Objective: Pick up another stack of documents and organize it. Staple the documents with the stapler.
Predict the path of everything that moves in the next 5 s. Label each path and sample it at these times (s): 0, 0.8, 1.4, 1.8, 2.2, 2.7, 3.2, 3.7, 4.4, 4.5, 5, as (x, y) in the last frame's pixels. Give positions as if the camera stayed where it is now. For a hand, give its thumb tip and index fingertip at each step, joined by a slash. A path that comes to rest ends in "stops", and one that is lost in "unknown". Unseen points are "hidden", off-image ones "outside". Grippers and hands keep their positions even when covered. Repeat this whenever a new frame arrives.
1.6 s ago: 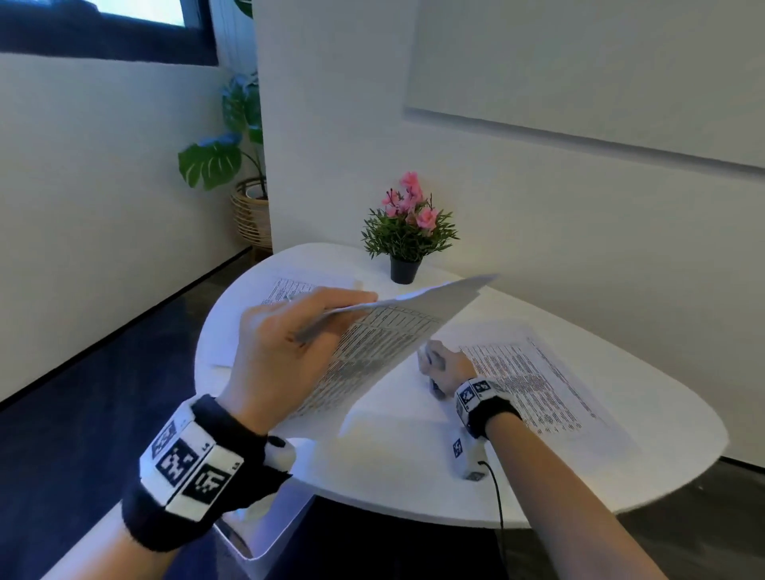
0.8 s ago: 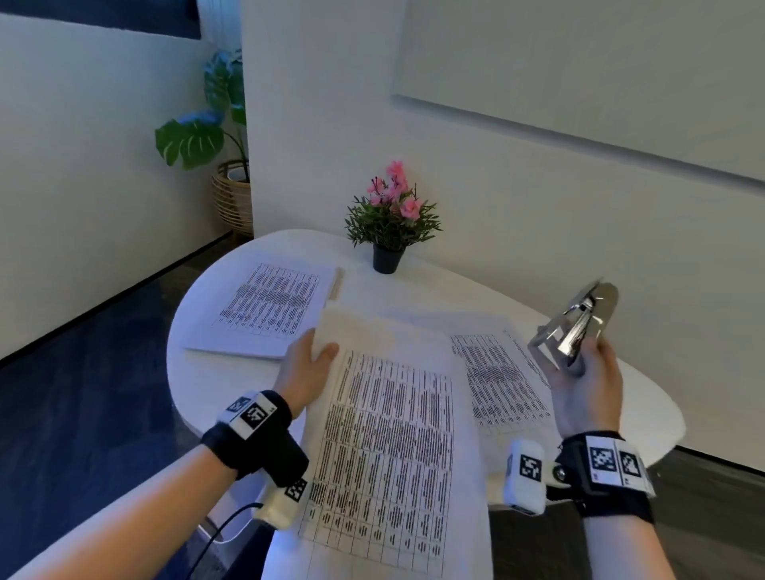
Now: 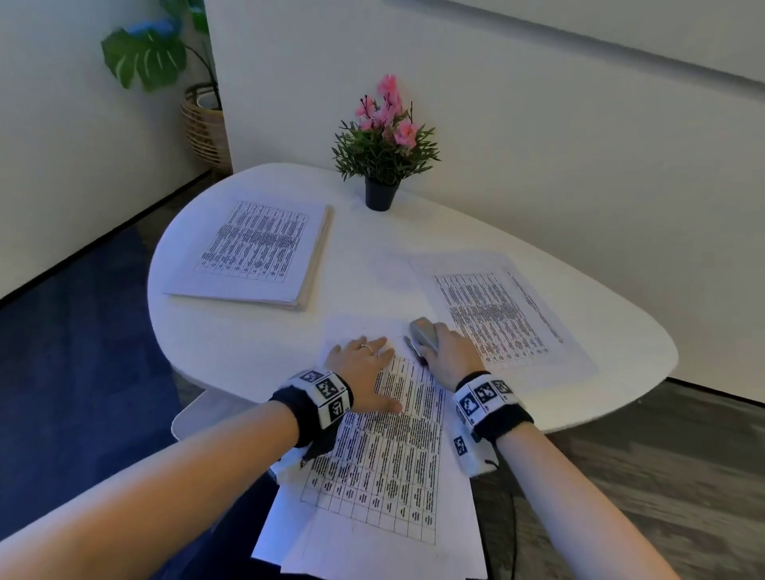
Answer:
grey stapler: (424, 338) (405, 327) (383, 303) (368, 318) (357, 316) (349, 305) (364, 303) (379, 347) (487, 349) stops
set of printed sheets: (382, 440) (382, 440) (382, 440) (382, 440) (382, 440) (382, 440) (382, 440) (382, 440) (382, 440) (382, 440) (371, 422)
left hand: (405, 406)/(393, 345) (404, 404)/(394, 346) (402, 404)/(392, 345) (382, 397)/(355, 328) (383, 394)/(353, 332) (385, 390)/(351, 329) (372, 340)/(340, 315) (365, 372)/(362, 369) (220, 413)/(218, 420) (216, 411)/(215, 415) (288, 386)/(287, 383)
right hand: (421, 344)/(433, 332) (417, 347)/(433, 340) (398, 316)/(414, 311) (386, 331)/(399, 322) (375, 329)/(391, 322) (370, 317)/(380, 310) (375, 313)/(385, 307) (387, 366)/(377, 339) (447, 376)/(467, 371) (431, 391)/(467, 378) (394, 418)/(450, 380)

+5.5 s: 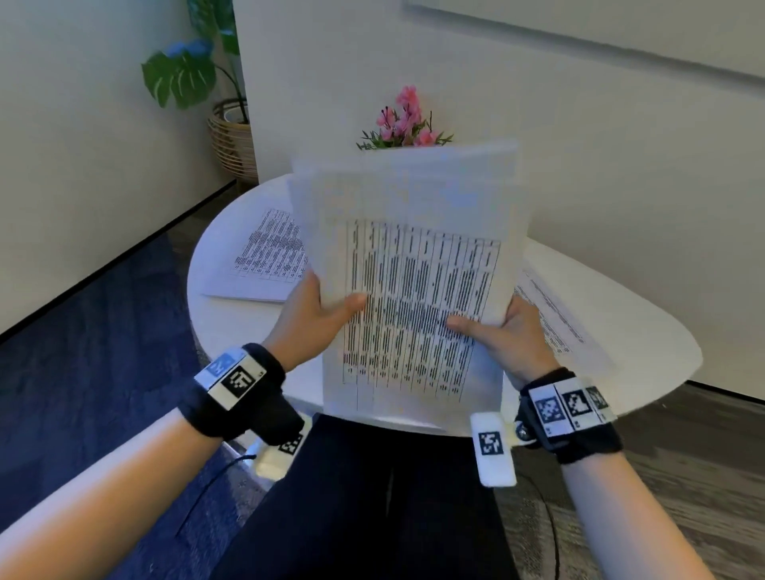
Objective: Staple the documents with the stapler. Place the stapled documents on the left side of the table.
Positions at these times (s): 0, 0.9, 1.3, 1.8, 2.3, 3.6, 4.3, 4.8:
grey stapler: (509, 339) (509, 339) (509, 339) (509, 339) (504, 333) (511, 195) (446, 312) (460, 318)
set of printed sheets: (412, 301) (420, 273) (423, 267) (429, 264) (404, 319) (400, 356) (331, 292) (298, 223)
left hand: (366, 294)/(352, 268) (375, 195)/(341, 154) (381, 243)/(354, 217) (382, 279)/(369, 278) (372, 303)/(357, 300) (395, 319)/(385, 305) (297, 283)/(288, 275) (220, 281)/(214, 282)
right hand: (449, 324)/(456, 298) (455, 276)/(469, 257) (451, 290)/(459, 279) (449, 323)/(457, 319) (491, 342)/(512, 334) (516, 143)/(498, 180) (439, 285)/(448, 293) (361, 252)/(359, 246)

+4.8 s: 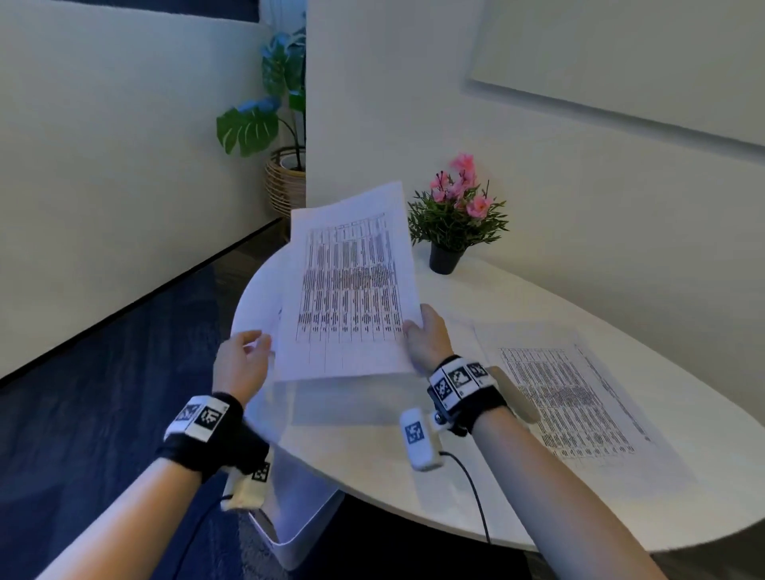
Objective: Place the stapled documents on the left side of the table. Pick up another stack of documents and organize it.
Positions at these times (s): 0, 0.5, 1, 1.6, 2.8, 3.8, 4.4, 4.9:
grey stapler: (514, 396) (514, 396) (514, 396) (514, 396) (514, 396) (504, 393) (582, 385) (485, 430)
set of printed sheets: (349, 285) (326, 301) stops
set of printed sheets with heading: (562, 398) (562, 398) (562, 398) (562, 398) (622, 355) (427, 423) (441, 522) (425, 521)
left hand: (266, 337)/(258, 336) (261, 384)/(239, 379) (261, 384)/(244, 380) (257, 389)/(234, 377) (255, 396)/(245, 384) (381, 434)/(373, 377) (400, 551)/(399, 467) (433, 469)/(431, 416)
right hand: (411, 320)/(407, 311) (367, 329)/(376, 324) (368, 319)/(384, 311) (616, 425)/(652, 417) (706, 417)/(701, 424) (509, 399)/(514, 406) (585, 401)/(582, 401) (499, 450)/(508, 443)

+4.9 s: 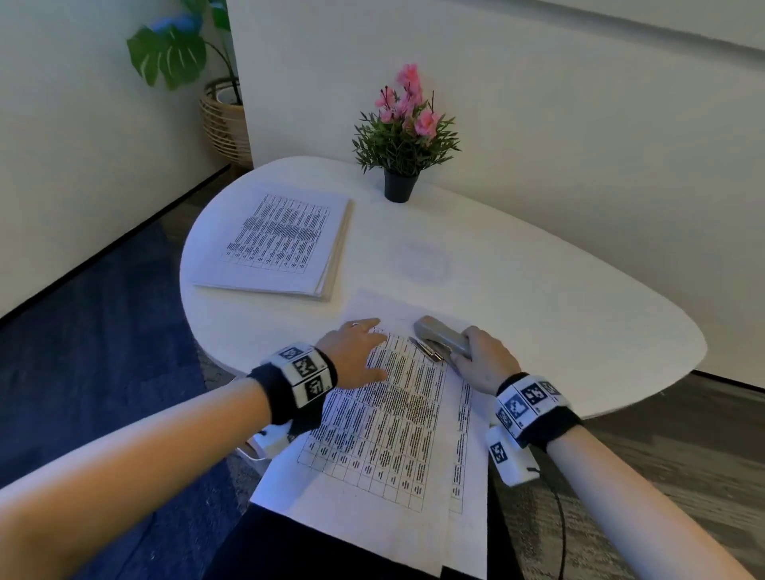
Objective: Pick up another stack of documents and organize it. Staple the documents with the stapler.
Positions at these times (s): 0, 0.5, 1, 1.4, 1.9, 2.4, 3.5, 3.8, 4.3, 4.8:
grey stapler: (441, 338) (415, 322) (408, 312) (403, 296) (410, 331) (395, 354) (422, 325) (416, 318) (408, 319) (397, 320)
left hand: (391, 373)/(388, 330) (401, 379)/(394, 332) (401, 376)/(395, 336) (402, 375)/(397, 338) (406, 353)/(379, 314) (342, 353)/(341, 347) (357, 343)/(364, 336) (390, 338)/(383, 289) (383, 358)/(384, 332) (384, 360)/(380, 323)
right hand: (452, 351)/(460, 346) (418, 322)/(429, 315) (415, 317)/(421, 307) (399, 298)/(417, 292) (407, 346)/(404, 318) (398, 362)/(384, 330) (415, 327)/(425, 313) (413, 319)/(420, 307) (403, 320)/(412, 315) (401, 328)/(410, 318)

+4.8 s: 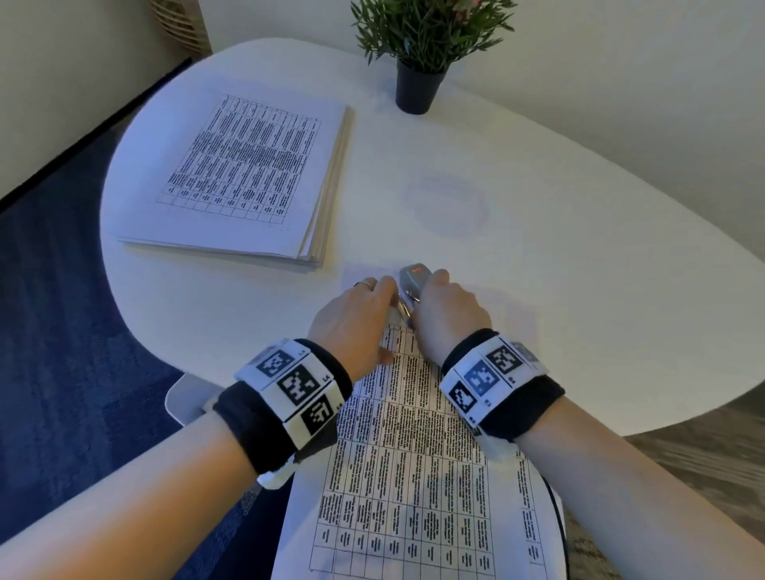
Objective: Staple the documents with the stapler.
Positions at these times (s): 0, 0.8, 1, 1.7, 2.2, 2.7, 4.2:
grey stapler: (414, 288) (385, 288) (379, 283) (388, 268) (588, 429) (605, 345) outside
set of printed sheets with heading: (412, 433) (412, 433) (412, 433) (412, 433) (412, 433) (412, 433) (430, 406)
left hand: (399, 355)/(393, 300) (397, 349)/(387, 315) (397, 347)/(386, 311) (405, 296)/(359, 248) (331, 315)/(326, 306) (172, 404)/(178, 399) (381, 385)/(333, 341)
right hand: (421, 306)/(434, 290) (422, 297)/(438, 279) (423, 286)/(434, 260) (414, 281)/(425, 259) (476, 320)/(477, 286) (562, 322)/(597, 319) (486, 425)/(514, 363)

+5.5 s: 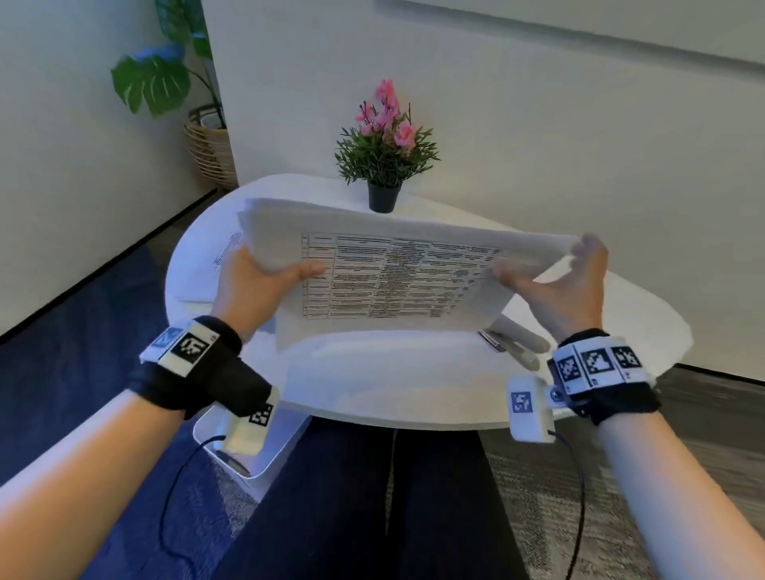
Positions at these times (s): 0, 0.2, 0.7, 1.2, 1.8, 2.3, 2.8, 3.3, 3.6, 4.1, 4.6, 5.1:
grey stapler: (516, 340) (516, 340) (516, 340) (516, 340) (516, 340) (516, 340) (516, 340) (516, 340) (516, 340) (516, 340) (516, 340) (494, 324)
set of printed sheets with heading: (400, 275) (402, 281) (395, 289) (404, 217) (403, 260) (375, 273) (410, 269) (412, 269) (412, 268) (417, 257) (400, 258) (365, 285)
left hand: (320, 265)/(306, 245) (327, 269)/(313, 247) (319, 248)/(267, 188) (372, 208)/(354, 200) (344, 217)/(340, 204) (314, 189)/(305, 176) (345, 158)/(343, 120) (335, 126)/(351, 117) (368, 159)/(328, 126) (370, 205)/(351, 183) (347, 244)/(339, 230) (325, 264)/(319, 245)
right hand: (493, 266)/(571, 236) (487, 287)/(498, 273) (470, 290)/(487, 298) (466, 230)/(540, 212) (440, 321)/(442, 310) (470, 318)/(462, 325) (461, 283)/(475, 273) (472, 246)/(471, 233) (466, 246)/(467, 237) (468, 242)/(473, 227) (454, 326)/(449, 325) (499, 320)/(511, 307)

